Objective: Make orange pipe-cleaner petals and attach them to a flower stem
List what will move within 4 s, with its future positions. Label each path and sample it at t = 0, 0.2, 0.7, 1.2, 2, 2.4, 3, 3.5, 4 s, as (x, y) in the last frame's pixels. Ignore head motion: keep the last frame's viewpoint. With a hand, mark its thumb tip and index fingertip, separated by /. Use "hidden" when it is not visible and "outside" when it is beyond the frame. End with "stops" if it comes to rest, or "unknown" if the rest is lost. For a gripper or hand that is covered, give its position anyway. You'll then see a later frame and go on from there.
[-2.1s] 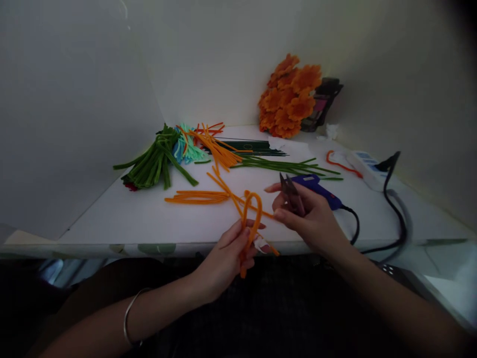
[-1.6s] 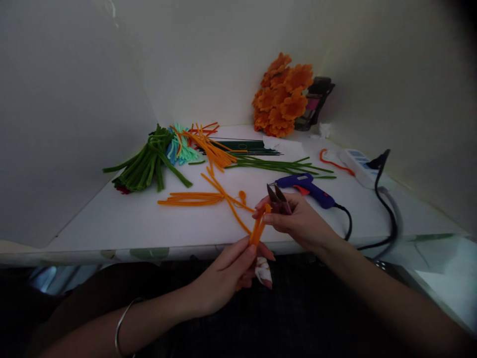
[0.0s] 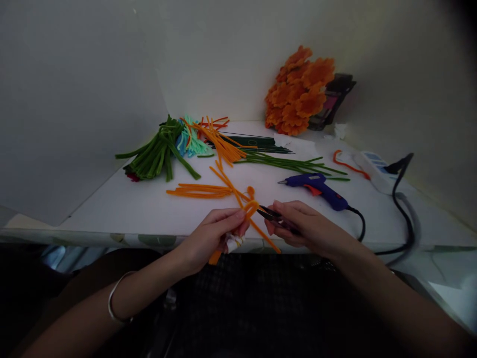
pink thread snips: (277, 219) (279, 220) (273, 223) (268, 235) (269, 232) (269, 233) (271, 243) (268, 249) (289, 215)
orange pipe cleaner: (235, 229) (236, 231) (242, 231) (249, 227) (233, 242) (232, 242) (233, 246) (228, 253) (178, 199)
left hand: (249, 210)/(239, 237) (253, 214)/(239, 242) (257, 228)/(257, 239) (252, 228)/(256, 241) (255, 229)/(251, 239) (256, 229)/(248, 244) (256, 236)/(245, 249) (247, 242)/(239, 247) (211, 193)/(211, 202)
right hand: (267, 202)/(268, 233) (269, 201)/(270, 235) (268, 211)/(265, 239) (262, 220)/(263, 250) (268, 221)/(270, 254) (268, 221)/(268, 253) (271, 230)/(274, 262) (269, 238)/(272, 266) (289, 212)/(282, 241)

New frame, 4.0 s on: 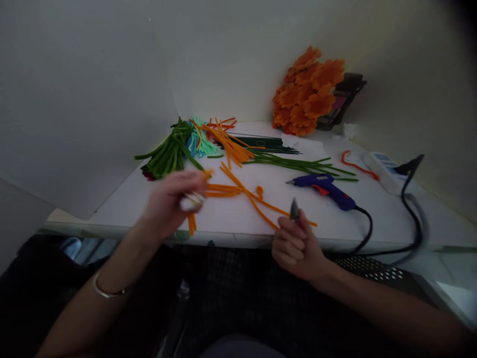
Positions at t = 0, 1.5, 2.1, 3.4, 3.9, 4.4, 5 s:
pink thread snips: (294, 214) (272, 235) (275, 244) (291, 223) (276, 219) (277, 220) (272, 216)
orange pipe cleaner: (194, 197) (254, 240) (257, 245) (177, 187) (253, 231) (253, 228) (211, 192)
left hand: (223, 192)/(223, 201) (260, 234)/(252, 252) (263, 238)/(252, 259) (206, 175)/(197, 201) (259, 227)/(254, 235) (259, 223)/(252, 234) (226, 195)/(231, 188)
right hand: (294, 210)/(288, 237) (271, 222)/(275, 252) (274, 230)/(279, 264) (290, 216)/(293, 246) (260, 228)/(257, 227) (256, 231)/(259, 231) (264, 220)/(270, 217)

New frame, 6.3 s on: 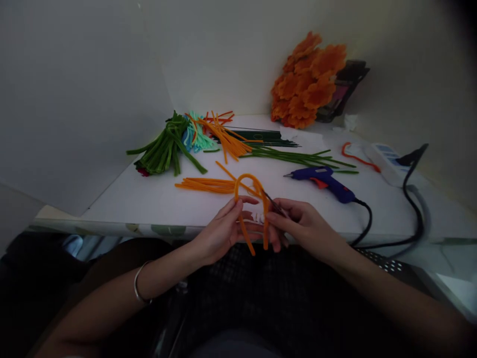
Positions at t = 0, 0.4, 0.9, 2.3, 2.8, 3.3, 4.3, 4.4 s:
pink thread snips: (277, 208) (275, 215) (292, 193) (287, 201) (284, 205) (307, 198) (280, 228) (279, 229)
orange pipe cleaner: (250, 177) (250, 209) (256, 231) (256, 249) (252, 253) (244, 238) (255, 234) (259, 226)
left hand: (246, 199)/(257, 203) (247, 201)/(256, 202) (261, 214)/(271, 225) (271, 228)/(274, 246) (269, 226)/(277, 248) (265, 224)/(256, 246) (265, 232)/(263, 251) (265, 230)/(263, 248)
right hand: (261, 216)/(267, 222) (254, 222)/(257, 223) (274, 203)/(269, 192) (273, 213)/(267, 212) (265, 220)/(268, 217) (302, 185)/(286, 215) (275, 215)/(274, 251) (274, 216)/(275, 252)

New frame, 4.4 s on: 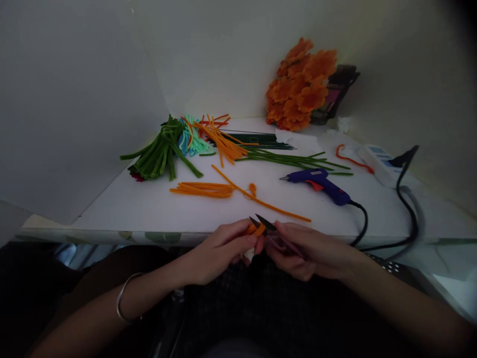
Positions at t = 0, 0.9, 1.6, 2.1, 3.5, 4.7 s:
pink thread snips: (274, 236) (270, 240) (272, 246) (270, 249) (267, 237) (270, 244)
orange pipe cleaner: (253, 234) (225, 236) (225, 233) (221, 230) (217, 224) (220, 228)
left hand: (260, 237)/(258, 256) (245, 238)/(250, 247) (244, 236)/(249, 243) (247, 235)/(244, 237) (244, 223)/(240, 227) (242, 232)/(247, 231)
right hand: (269, 222)/(270, 259) (269, 228)/(275, 260) (274, 232)/(281, 267) (271, 235)/(278, 269) (264, 224)/(269, 255) (269, 226)/(264, 264)

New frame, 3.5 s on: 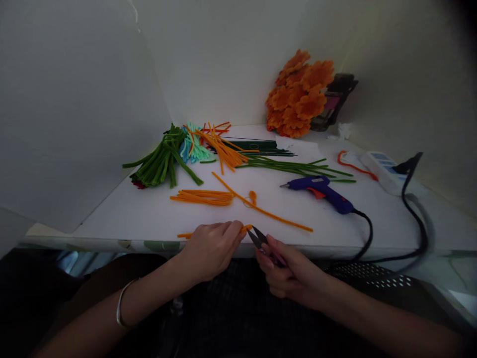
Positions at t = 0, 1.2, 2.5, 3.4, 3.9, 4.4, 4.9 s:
pink thread snips: (267, 248) (269, 256) (271, 259) (287, 222) (276, 227) (267, 209) (260, 240)
orange pipe cleaner: (216, 234) (218, 238) (221, 239) (229, 236) (240, 248) (226, 248) (228, 231)
left hand: (243, 233)/(240, 237) (241, 243)/(246, 241) (240, 242)/(243, 247) (243, 235)/(241, 248) (250, 240)/(253, 266) (237, 223)/(236, 230) (235, 225)/(235, 231)
right hand: (263, 235)/(269, 267) (268, 237)/(263, 277) (271, 247)/(275, 276) (275, 234)/(263, 231) (250, 247)/(256, 246) (254, 221)/(256, 234) (255, 229)/(254, 263)

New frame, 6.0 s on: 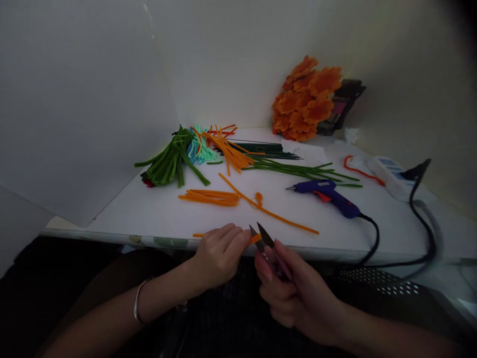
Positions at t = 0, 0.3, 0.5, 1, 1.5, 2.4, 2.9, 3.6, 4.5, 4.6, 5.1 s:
pink thread snips: (271, 252) (271, 253) (271, 255) (273, 254) (265, 253) (269, 248) (302, 202) (278, 214) (318, 210) (300, 209) (275, 232)
orange pipe cleaner: (227, 237) (225, 239) (224, 239) (212, 226) (216, 228) (224, 240) (205, 211) (213, 203) (215, 205) (215, 205) hidden
orange pipe cleaner: (265, 211) (265, 211) (265, 211) (265, 211) (265, 211) (265, 211) (265, 211) (263, 210) (273, 199) (264, 196) (252, 235)
left hand: (244, 243)/(253, 241) (248, 248)/(253, 241) (247, 248)/(252, 243) (232, 230)/(238, 227) (240, 231)/(245, 226) (250, 248)/(255, 240) (226, 210)/(230, 208) (236, 202)/(235, 196) (255, 213)/(270, 225) (257, 217)/(271, 227) (254, 211)/(271, 231)
right hand: (267, 240)/(268, 279) (270, 239)/(268, 273) (271, 242)/(275, 276) (282, 241)/(292, 278) (266, 242)/(267, 277) (269, 236)/(275, 268) (313, 188)/(313, 221) (277, 217)/(281, 216) (298, 217)/(294, 227) (284, 218)/(288, 234) (255, 235)/(256, 239)

